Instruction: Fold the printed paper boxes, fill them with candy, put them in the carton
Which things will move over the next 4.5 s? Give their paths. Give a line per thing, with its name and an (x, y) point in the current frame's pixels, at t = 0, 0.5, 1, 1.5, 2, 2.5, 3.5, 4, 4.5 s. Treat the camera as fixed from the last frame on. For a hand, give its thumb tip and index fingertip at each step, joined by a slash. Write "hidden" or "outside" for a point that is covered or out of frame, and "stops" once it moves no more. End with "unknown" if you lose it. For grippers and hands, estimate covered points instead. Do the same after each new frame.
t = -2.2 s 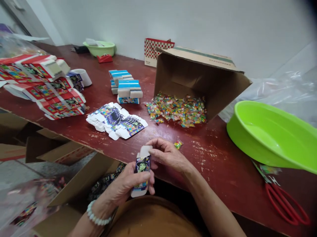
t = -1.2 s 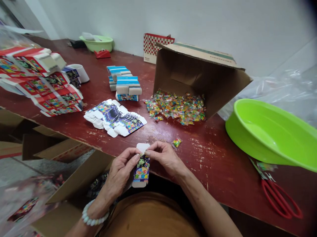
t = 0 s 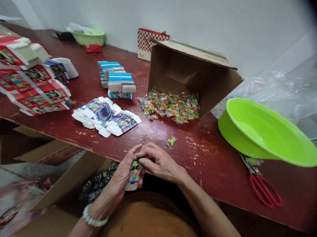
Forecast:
purple printed paper box: (135, 171) (128, 193) (135, 174) (129, 176) (131, 178) (128, 175) (128, 176) (128, 178) (124, 178)
small wrapped candy: (171, 141) (175, 138) (143, 157) hidden hidden hidden hidden hidden hidden
left hand: (134, 151)/(141, 146) (129, 189)/(129, 183) (141, 179)/(143, 169) (129, 157)/(138, 162) (130, 154)/(139, 158) (127, 153)/(137, 158) (128, 155)/(135, 153) (124, 152)/(139, 148) (127, 159)/(133, 150)
right hand: (140, 160)/(135, 160) (169, 140)/(171, 138) (138, 157)/(144, 153) (138, 156)/(137, 151) (139, 158)/(138, 159) (137, 160)/(141, 154) (133, 162)/(134, 154) (129, 163)/(131, 163) (122, 178)/(125, 167)

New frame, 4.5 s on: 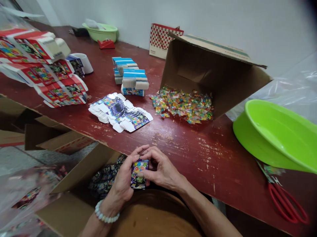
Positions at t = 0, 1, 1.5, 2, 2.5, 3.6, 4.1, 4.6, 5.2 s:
purple printed paper box: (138, 118) (145, 146) (145, 162) (148, 155) (147, 168) (144, 166) (145, 167) (142, 185) (138, 174)
small wrapped candy: hidden (166, 115) (166, 115) (166, 115) (166, 115) (166, 115) (166, 115) (163, 115) (159, 142)
left hand: (142, 155)/(147, 146) (130, 147)/(132, 139) (157, 164)/(155, 168) (150, 156)/(137, 141) (149, 156)/(147, 151) (141, 149)/(152, 167) (142, 150)/(153, 151) (145, 174)/(144, 171) (145, 172)/(146, 162)
right hand: (138, 173)/(140, 163) (154, 129)/(157, 130) (154, 151)/(151, 139) (155, 147)/(155, 146) (151, 150)/(154, 142) (149, 152)/(147, 152) (150, 157)/(147, 161) (161, 118)/(160, 112) (161, 135)/(159, 134)

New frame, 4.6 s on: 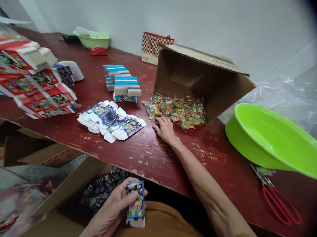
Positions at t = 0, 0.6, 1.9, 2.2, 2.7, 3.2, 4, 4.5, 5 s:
purple printed paper box: (136, 201) (131, 190) (138, 186) (141, 186) (141, 186) (141, 187) (143, 178) (153, 178) (160, 175)
small wrapped candy: (158, 122) (153, 153) hidden hidden hidden hidden hidden hidden hidden
left hand: (138, 189)/(138, 185) (138, 187)/(139, 175) (139, 165)/(147, 166) (145, 172)/(147, 161) (144, 162)/(146, 158) (141, 157)/(153, 156) (140, 152)/(146, 148) (156, 156)/(157, 150) (165, 152)/(159, 145)
right hand: (155, 125)/(154, 119) (154, 145)/(153, 144) (145, 169)/(144, 169) (144, 173)/(142, 157) (147, 169)/(144, 169) (147, 169)/(149, 172) (148, 165)/(145, 161) (159, 158)/(153, 159) (164, 159)/(160, 155)

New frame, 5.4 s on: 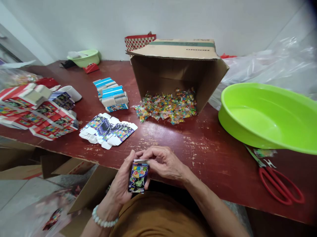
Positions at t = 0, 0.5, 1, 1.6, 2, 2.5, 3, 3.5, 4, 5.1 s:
purple printed paper box: (139, 176) (137, 175) (137, 171) (110, 187) hidden hidden hidden hidden hidden hidden
purple printed paper box: (123, 132) (123, 132) (123, 132) (123, 132) (121, 133) (124, 163) (125, 163) (132, 156) (126, 166) (129, 165)
left hand: (137, 151)/(147, 153) (138, 153)/(146, 149) (136, 154)/(144, 145) (106, 169)/(110, 166) (101, 167)/(99, 163) (120, 159)/(132, 155) (137, 160)/(137, 164) (133, 156)/(123, 145) (126, 154)/(126, 153) (126, 150)/(137, 146)
right hand: (148, 161)/(141, 164) (140, 161)/(139, 163) (136, 180)/(133, 161) (120, 177)/(117, 148) (125, 133)/(132, 126) (128, 143)/(131, 144) (130, 155)/(129, 147) (134, 148)/(137, 140) (127, 153)/(131, 147) (129, 153)/(133, 154)

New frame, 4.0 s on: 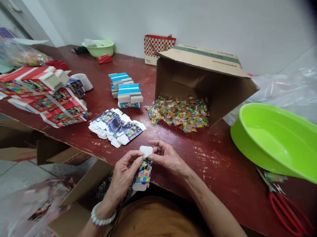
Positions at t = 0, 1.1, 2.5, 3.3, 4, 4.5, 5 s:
purple printed paper box: (144, 170) (144, 170) (133, 210) (149, 176) (150, 175) (147, 177) (146, 177)
small wrapped candy: hidden hidden (179, 128) (157, 164) hidden hidden hidden
left hand: (144, 158)/(142, 156) (143, 153)/(149, 149) (131, 211)/(135, 201) (152, 181)/(155, 169) (152, 179)/(156, 161) (150, 161)/(154, 158) (142, 154)/(154, 154)
right hand: (147, 157)/(148, 150) (146, 157)/(150, 159) (183, 128)/(181, 128) (161, 163)/(157, 162) (157, 167)/(152, 163) (153, 166)/(152, 155) (149, 166)/(149, 167)

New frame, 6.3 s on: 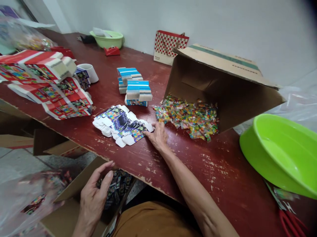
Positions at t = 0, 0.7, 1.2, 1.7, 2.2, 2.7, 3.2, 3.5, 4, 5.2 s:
purple printed paper box: (138, 130) (165, 186) (160, 165) (163, 179) (163, 178) (162, 175) (161, 178) (165, 193) (143, 205) (162, 190)
left hand: (113, 170)/(112, 163) (168, 184)/(171, 179) (164, 166)/(156, 157) (157, 163)/(155, 160) (162, 161)/(161, 160) (156, 157)/(166, 159) (161, 158)/(163, 154) (164, 183)/(163, 177) (144, 200)/(143, 193) (163, 167)/(167, 172)
right hand: (145, 130)/(151, 126) (168, 157)/(162, 155) (163, 157)/(163, 160) (162, 159)/(163, 161) (165, 159)/(164, 158) (162, 159)/(161, 160) (163, 160)/(156, 159) (190, 133)/(193, 126) (191, 140)/(185, 140) (164, 172)/(162, 172)

